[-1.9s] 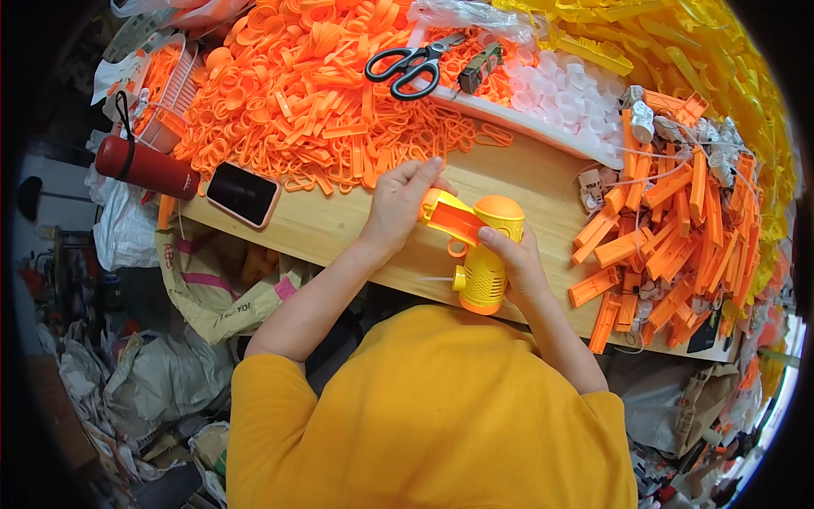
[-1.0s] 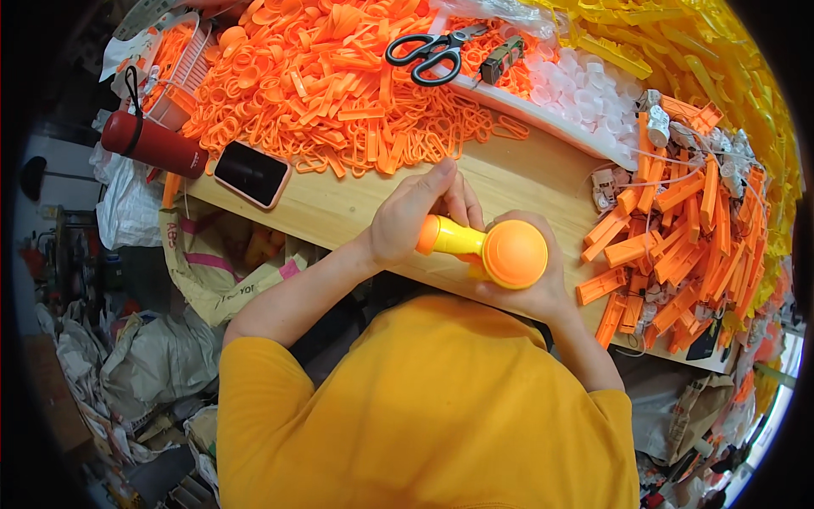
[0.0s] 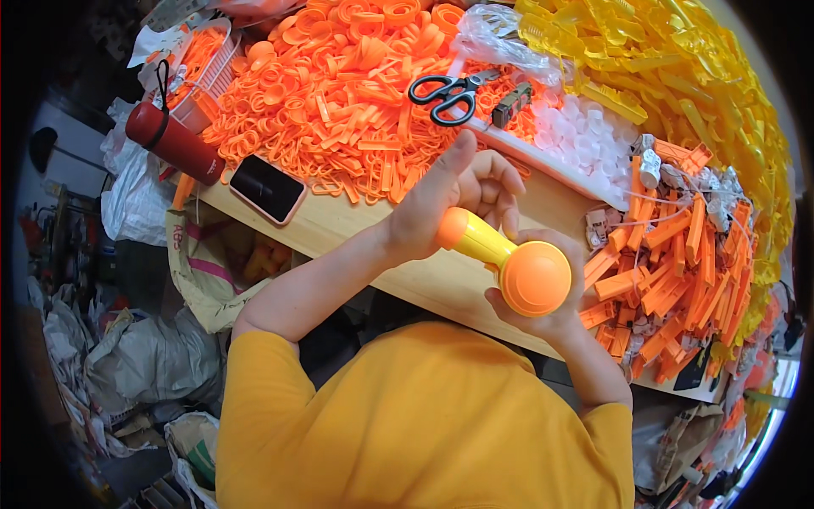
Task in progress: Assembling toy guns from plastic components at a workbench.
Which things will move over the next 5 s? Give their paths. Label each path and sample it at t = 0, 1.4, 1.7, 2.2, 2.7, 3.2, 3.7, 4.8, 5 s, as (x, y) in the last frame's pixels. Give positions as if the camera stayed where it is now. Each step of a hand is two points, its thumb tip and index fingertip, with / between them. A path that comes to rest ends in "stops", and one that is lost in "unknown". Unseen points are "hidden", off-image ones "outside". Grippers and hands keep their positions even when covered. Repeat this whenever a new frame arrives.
yellow and orange toy bubble gun: (521, 270) (504, 267) (496, 265) (472, 293) (476, 286) (524, 252) (533, 246) (556, 238) (548, 241)
small orange sight strip: hidden hidden (442, 157) (499, 270) (487, 257) (551, 239) (564, 242) hidden hidden
small orange ring cap: hidden hidden hidden hidden hidden hidden (277, 99) (500, 234) (506, 240)
left hand: (455, 125)/(516, 193) (389, 143)/(388, 130) (441, 166)/(439, 143) (497, 267)/(495, 264) (480, 237)/(496, 230) (300, 96)/(295, 105) (291, 101)/(283, 110) (492, 222)/(487, 217) (505, 232)/(500, 216)
right hand: (490, 295)/(527, 242) (534, 255)/(490, 245) (537, 242)/(485, 243) (508, 236)/(455, 257) (494, 251)/(467, 248) (561, 240)/(518, 228) (570, 239)/(532, 224) (573, 237)/(548, 216) (562, 236)/(543, 218)

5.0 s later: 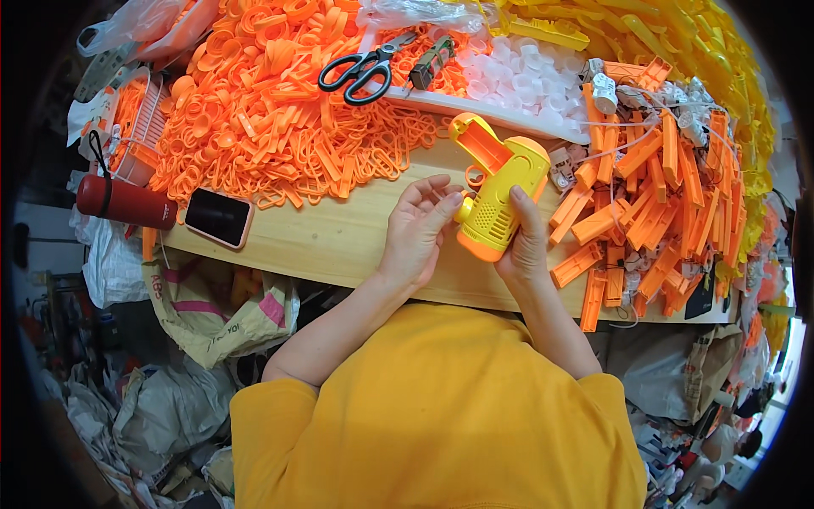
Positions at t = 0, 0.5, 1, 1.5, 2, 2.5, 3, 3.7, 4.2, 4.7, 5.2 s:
yellow and orange toy bubble gun: (504, 193) (506, 186) (504, 180) (473, 228) (429, 235) stops
small orange ring cap: (455, 204) (460, 200) (458, 194) (466, 266) (452, 265) stops
orange oval label frame: hidden hidden hidden hidden hidden hidden (384, 163) (389, 180) (390, 185) (380, 143) (386, 166)
yellow oval label plate: hidden hidden hidden hidden hidden hidden hidden hidden hidden (428, 74) (461, 30)
left hand: (453, 196)/(447, 179) (494, 246)/(463, 193) (494, 241)/(457, 189) (364, 193)/(354, 180) (360, 175)/(354, 159) (356, 175)/(353, 152) (377, 168)/(378, 149) (371, 186)/(372, 179) (374, 192)/(375, 183) (356, 156)/(360, 141) (368, 179)/(371, 166)
right hand: (517, 185)/(495, 170) (518, 178)/(495, 161) (508, 177)/(508, 153) (475, 223)/(474, 196) (415, 195)/(414, 179) (380, 178)/(399, 163) (392, 169)/(397, 160) (418, 6)/outside (416, 3)/(415, 1) (450, 64)/(449, 58) (481, 23)/(483, 18)

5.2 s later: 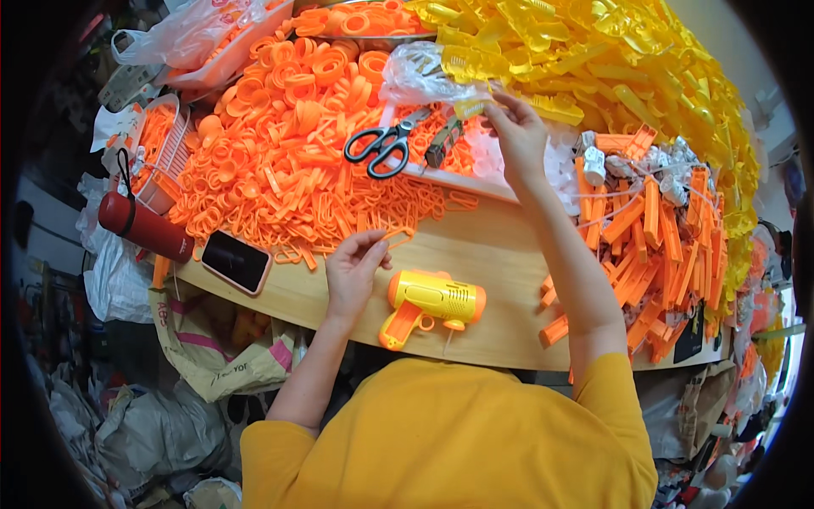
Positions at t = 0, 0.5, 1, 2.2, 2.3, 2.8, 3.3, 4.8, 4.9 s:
orange oval label frame: (398, 233) (390, 245) (389, 244) hidden hidden (374, 227) (425, 223) (449, 271) (453, 272)
yellow oval label plate: (471, 108) (434, 67) hidden hidden hidden hidden hidden hidden hidden
yellow oval label plate: hidden hidden hidden hidden (445, 76) (450, 75) (445, 222) (452, 272) (454, 272)
right hand: (489, 103)/(491, 96) (440, 61)/(452, 66) (433, 69)/(445, 70) (442, 86)/(448, 80) (442, 82)/(449, 77) (462, 74)/(465, 79) (467, 219)/(460, 210) (471, 269)/(475, 252) (470, 270)/(473, 254)

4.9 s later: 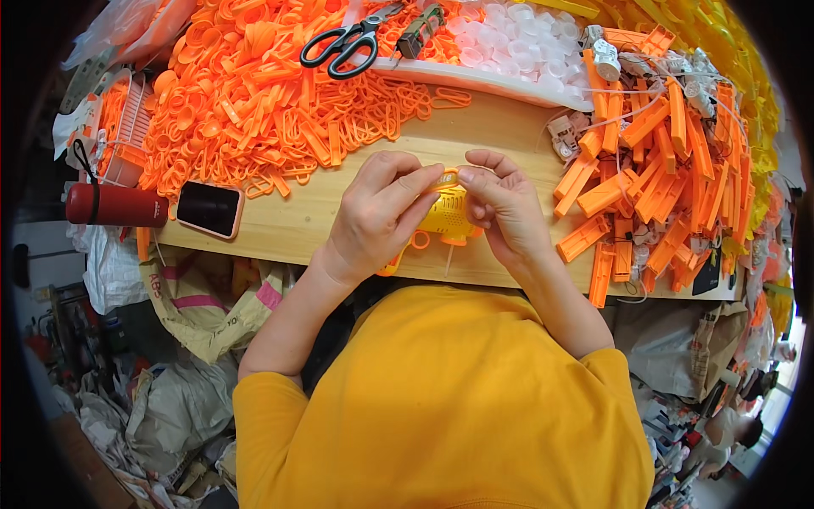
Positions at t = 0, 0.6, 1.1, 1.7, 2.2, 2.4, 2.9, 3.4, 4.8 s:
yellow and orange toy bubble gun: (441, 216) (437, 205) (422, 206) (442, 200) (414, 206) (407, 200) (418, 205) stops
small orange ring cap: (454, 242) hidden hidden (476, 223) (442, 229) (428, 232) (393, 240) stops
orange oval label frame: (445, 178) (418, 204) (412, 203) (416, 199) hidden hidden hidden hidden hidden
yellow oval label plate: (446, 178) (421, 204) (412, 203) (416, 199) hidden hidden hidden hidden hidden
orange oval label frame: hidden hidden hidden hidden hidden hidden (357, 124) (342, 116) (343, 103)
yellow oval label plate: hidden hidden hidden hidden hidden hidden hidden outside (422, 71)
left hand: (423, 192)/(433, 167) (411, 213)/(418, 198) (394, 202)/(398, 176) (398, 204)/(403, 181) (369, 144)/(366, 131) (373, 141)/(368, 131) (353, 125)/(349, 120) (335, 125)/(333, 118) (320, 119)/(322, 103)
right hand: (466, 174)/(469, 156) (443, 221)/(446, 178) (433, 202)/(446, 182) (466, 226)/(488, 152) (406, 237)/(369, 188) (388, 241)/(357, 198) outside outside (445, 68)/(437, 62)

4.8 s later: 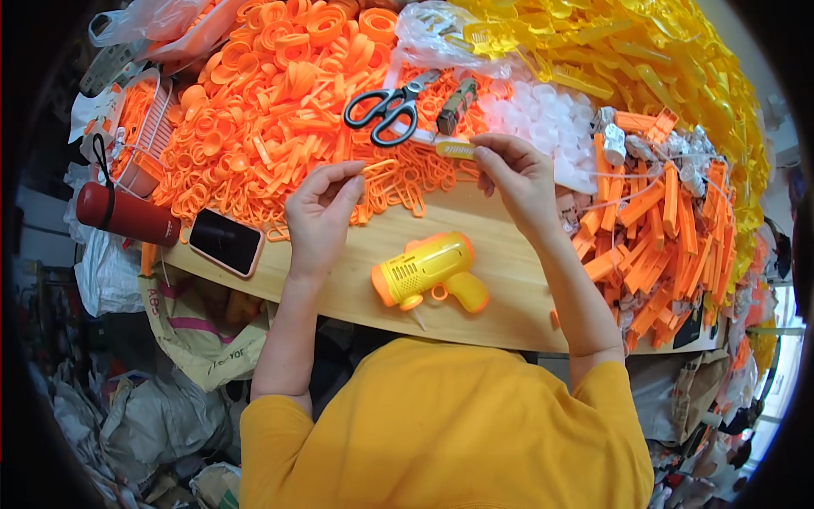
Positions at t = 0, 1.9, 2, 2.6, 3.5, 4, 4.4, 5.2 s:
yellow and orange toy bubble gun: (426, 268) (426, 268) (426, 268) (438, 261) (417, 258) (180, 297) hidden hidden
orange oval label frame: (379, 169) (441, 231) (443, 234) (435, 258) (420, 264) hidden hidden hidden
yellow oval label plate: (455, 150) (443, 235) (445, 237) (437, 258) (420, 264) hidden hidden hidden
left hand: (356, 181)/(359, 166) (438, 246)/(441, 229) (437, 250)/(438, 232) (427, 270)/(432, 252) (405, 287)/(394, 232) (174, 305)/(190, 273) (458, 50)/(451, 44) (463, 2)/outside
right hand: (477, 151)/(469, 142) (464, 266)/(477, 243) (465, 263)/(477, 238) (453, 255)/(453, 234) (470, 247)/(472, 228) (471, 245)/(484, 228) (472, 264)/(485, 231) (565, 273)/(579, 257)

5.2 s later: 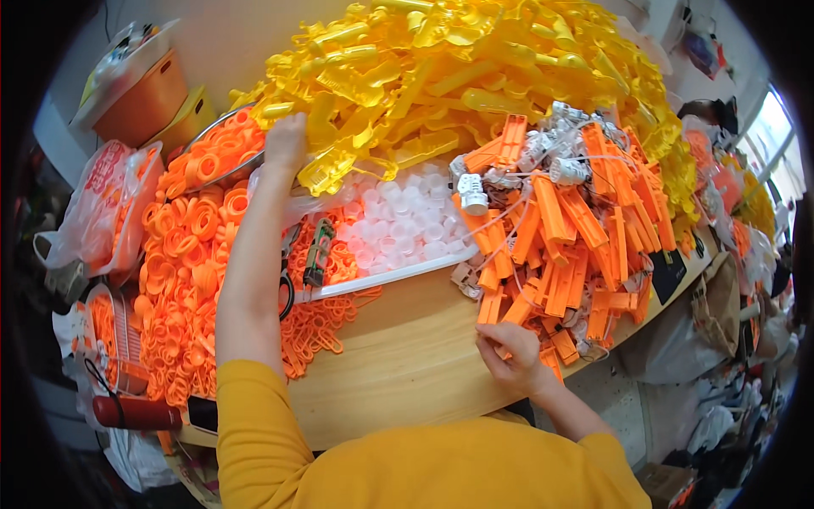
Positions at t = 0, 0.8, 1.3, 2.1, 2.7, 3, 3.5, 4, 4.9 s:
orange battery holder with wired motor: hidden (596, 152) (598, 128) (570, 113) (495, 147) (450, 170) (365, 159) (294, 258) (363, 342)
left hand: (300, 132)/(298, 123) (388, 371)/(373, 362) (387, 357)/(360, 368) (479, 164)/(480, 181) (516, 101)/(515, 106) (486, 121)/(488, 124) (369, 101)/(393, 100) (290, 223)/(315, 208) (385, 353)/(384, 342)
right hand: (481, 339)/(481, 323) (601, 153)/(615, 152) (599, 111)/(604, 116) (577, 91)/(575, 101) (574, 135)/(572, 132) (573, 131)/(574, 118) (560, 147)/(560, 135) (557, 139)/(559, 115) (426, 352)/(399, 318)

